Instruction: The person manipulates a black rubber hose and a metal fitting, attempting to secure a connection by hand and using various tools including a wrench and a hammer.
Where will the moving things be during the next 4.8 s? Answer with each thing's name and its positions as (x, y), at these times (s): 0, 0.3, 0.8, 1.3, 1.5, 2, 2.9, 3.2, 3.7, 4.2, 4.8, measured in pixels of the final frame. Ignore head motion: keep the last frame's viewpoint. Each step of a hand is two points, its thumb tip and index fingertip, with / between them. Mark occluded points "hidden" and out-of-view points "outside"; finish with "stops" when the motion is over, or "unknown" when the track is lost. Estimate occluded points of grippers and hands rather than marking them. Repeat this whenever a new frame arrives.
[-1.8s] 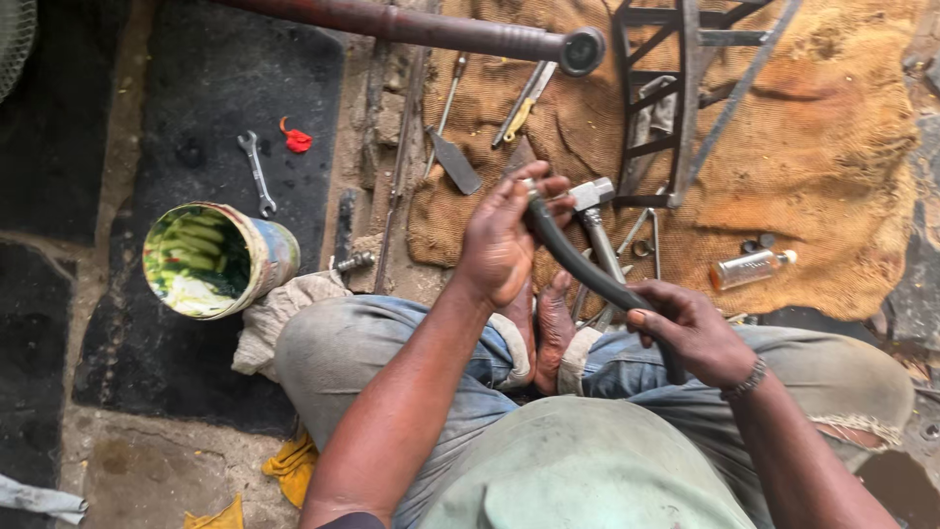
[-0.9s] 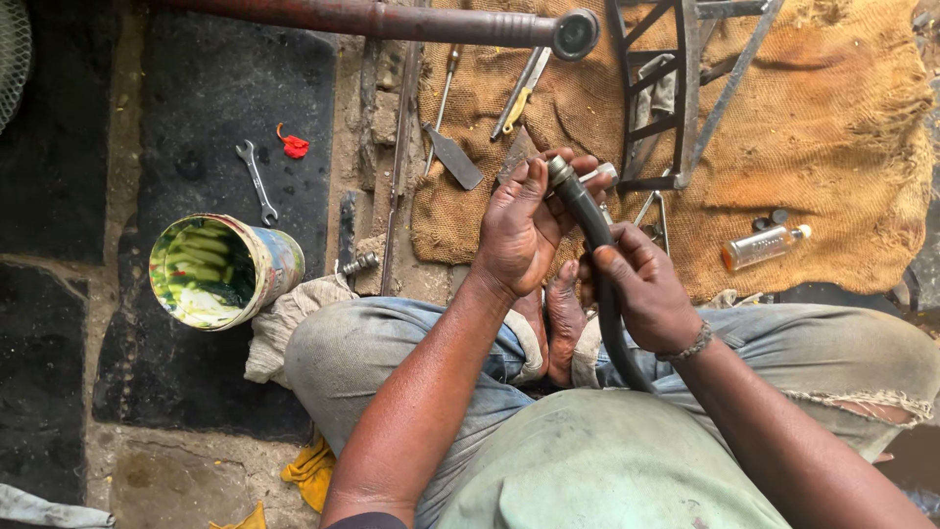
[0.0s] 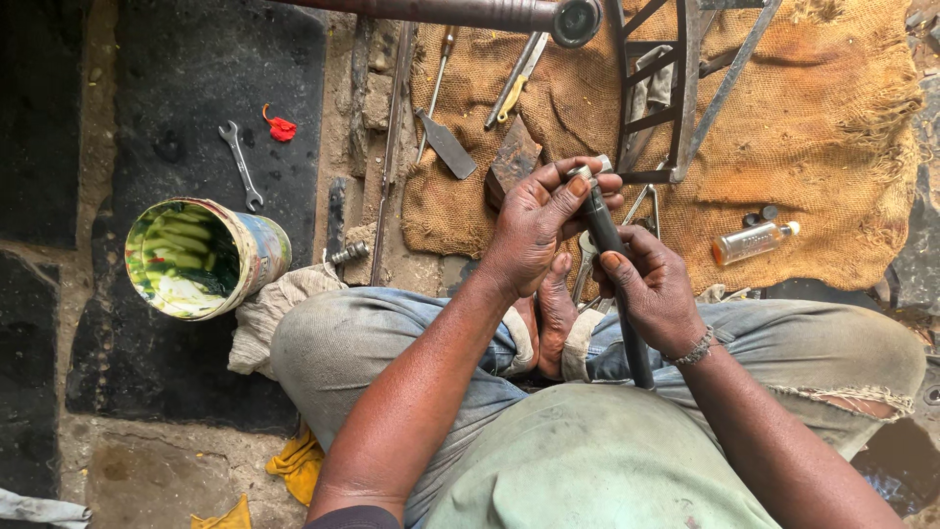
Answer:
black rubber hose with metal end fittings: (617, 269) (618, 269) (619, 271) (619, 271) (619, 271) (618, 272) (617, 260) (618, 258) (631, 263) (635, 262) (601, 244)
left hand: (579, 177)/(597, 164) (579, 179)/(598, 163) (586, 200)/(600, 157) (586, 208)/(602, 159) (588, 204)/(602, 160) (588, 209)/(603, 163) (592, 207)/(609, 157) (594, 214)/(607, 158) (613, 234)/(614, 180) (618, 230)/(620, 182) (542, 146)/(542, 132)

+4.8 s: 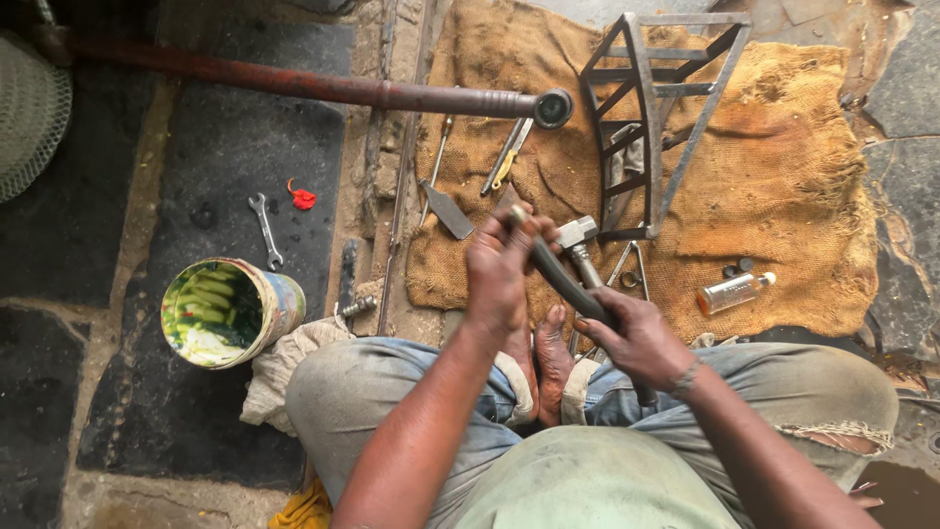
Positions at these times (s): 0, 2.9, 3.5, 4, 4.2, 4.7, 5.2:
black rubber hose with metal end fittings: (585, 303) hidden hidden (558, 266) (546, 265) (554, 267) (519, 250)
left hand: (526, 219)/(526, 208) (827, 431)/(861, 440) (641, 266)/(649, 259) (432, 200)/(453, 206) (410, 216)/(433, 223) (422, 211)/(447, 220) (483, 213)/(513, 235)

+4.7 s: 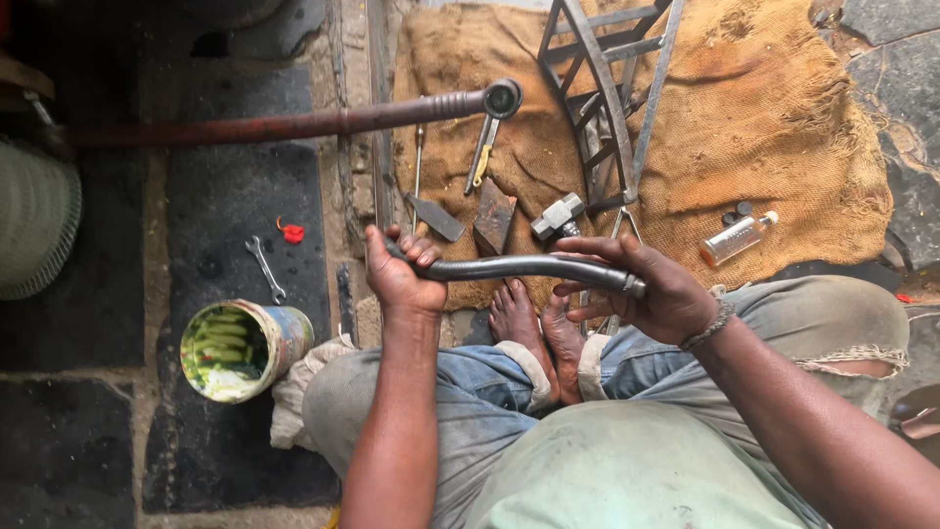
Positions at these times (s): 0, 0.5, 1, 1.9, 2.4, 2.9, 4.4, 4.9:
black rubber hose with metal end fittings: (507, 266) (458, 255) (417, 261) (455, 193) (454, 211) (469, 229) (489, 265) (493, 239)
left hand: (365, 232)/(394, 236) (410, 223)/(448, 240) (396, 220)/(427, 252) (455, 222)/(492, 231) (460, 223)/(488, 239) (469, 223)/(499, 246) (446, 216)/(482, 244) (521, 244)/(525, 245)
right hand: (628, 232)/(568, 256) (601, 232)/(542, 263) (477, 311)/(464, 264) (521, 333)/(535, 326) (526, 333)/(548, 332) (540, 318)/(548, 304) (553, 326)/(574, 324) (565, 317)/(579, 311)

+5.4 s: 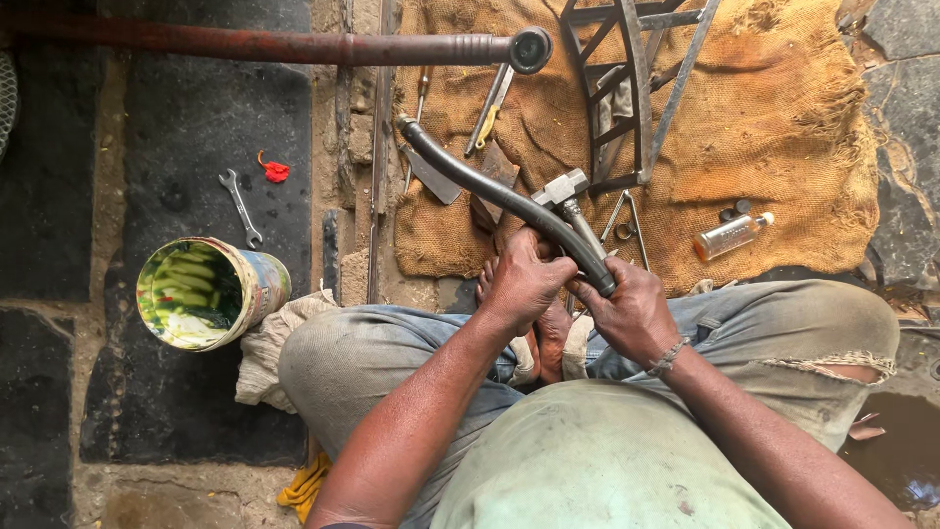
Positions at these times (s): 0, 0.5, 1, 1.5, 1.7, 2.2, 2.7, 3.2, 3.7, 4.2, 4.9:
black rubber hose with metal end fittings: (511, 201) (527, 179) (538, 161) (497, 206) (499, 202) (535, 149) (531, 161) (555, 144) (578, 154) (552, 156) (559, 148)
right hand: (571, 286)/(589, 282) (587, 291)/(600, 302) (590, 294)/(604, 309) (587, 264)/(595, 272) (588, 254)/(583, 274) (616, 249)/(591, 291) (584, 262)/(595, 265) (607, 244)/(598, 275) (618, 256)/(603, 289) (603, 261)/(593, 290) (613, 259)/(600, 289)

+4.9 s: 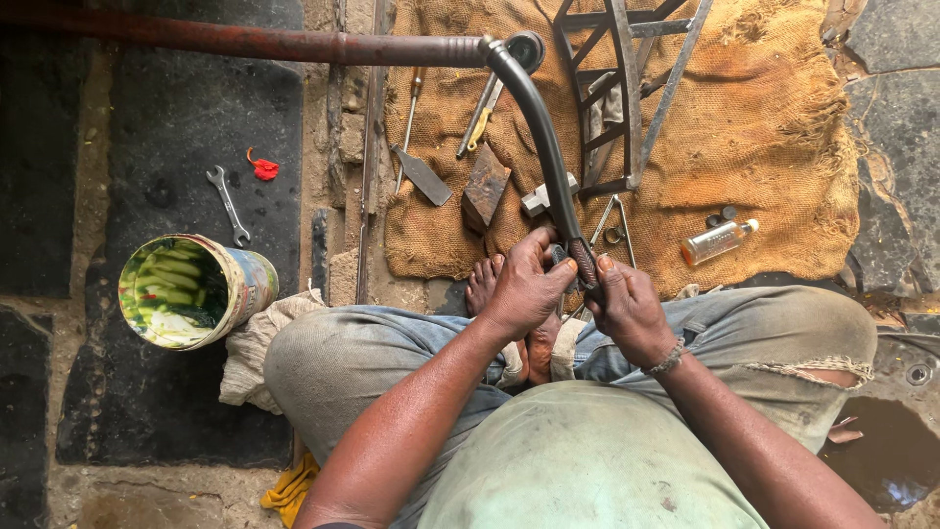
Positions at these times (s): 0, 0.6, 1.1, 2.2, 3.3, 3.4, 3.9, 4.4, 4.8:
black rubber hose with metal end fittings: (549, 153) (547, 160) (559, 158) (558, 159) (556, 152) (550, 154) (560, 151) (530, 161) (573, 148)
left hand: (577, 262)/(579, 241) (576, 261)/(580, 252) (573, 261)/(580, 249) (547, 227)/(563, 231) (584, 255)/(589, 233) (585, 255)/(588, 235) (587, 250)/(585, 239) (588, 247)/(585, 237) (570, 269)/(590, 237)
right hand: (601, 262)/(588, 292) (597, 260)/(580, 283) (602, 259)/(588, 297) (595, 256)/(578, 292) (615, 251)/(594, 288) (613, 252)/(587, 286) (614, 252)/(578, 286) (592, 265)/(587, 285) (622, 251)/(605, 282)

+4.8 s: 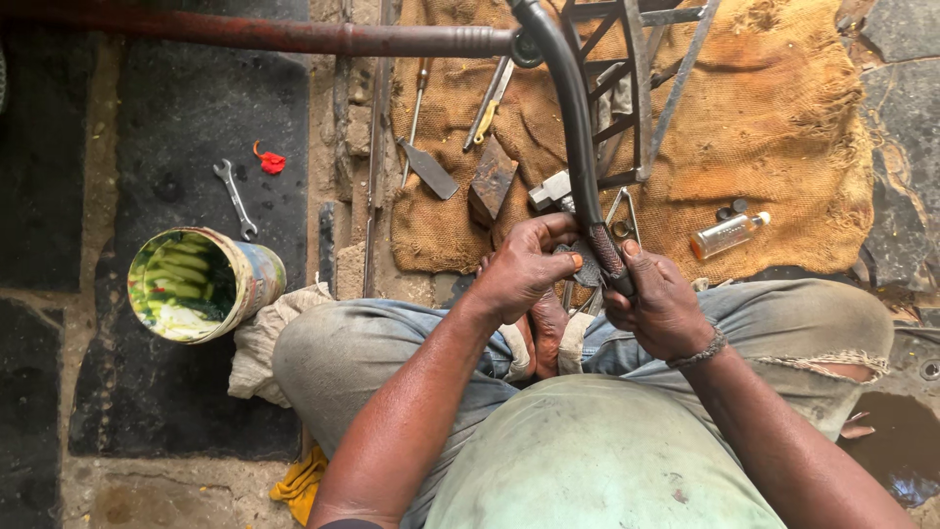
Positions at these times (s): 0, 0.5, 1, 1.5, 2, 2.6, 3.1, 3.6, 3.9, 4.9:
black rubber hose with metal end fittings: (580, 140) (582, 143) (581, 143) (582, 143) (583, 143) (581, 143) (578, 146) (545, 147) (543, 145) (477, 155)
left hand: (577, 262)/(597, 230) (578, 263)/(598, 224) (580, 262)/(596, 224) (581, 257)/(599, 225) (584, 257)/(601, 229) (584, 254)/(600, 229) (585, 246)/(596, 234) (589, 244)/(584, 232) (581, 233)/(580, 219) (519, 181)/(509, 193)
right hand: (630, 245)/(613, 276) (631, 241)/(608, 270) (631, 241)/(606, 271) (631, 242)/(604, 272) (631, 242)/(603, 273) (629, 243)/(604, 275) (627, 242)/(602, 277) (601, 257)/(579, 288) (582, 267)/(577, 292) (548, 292)/(558, 292)

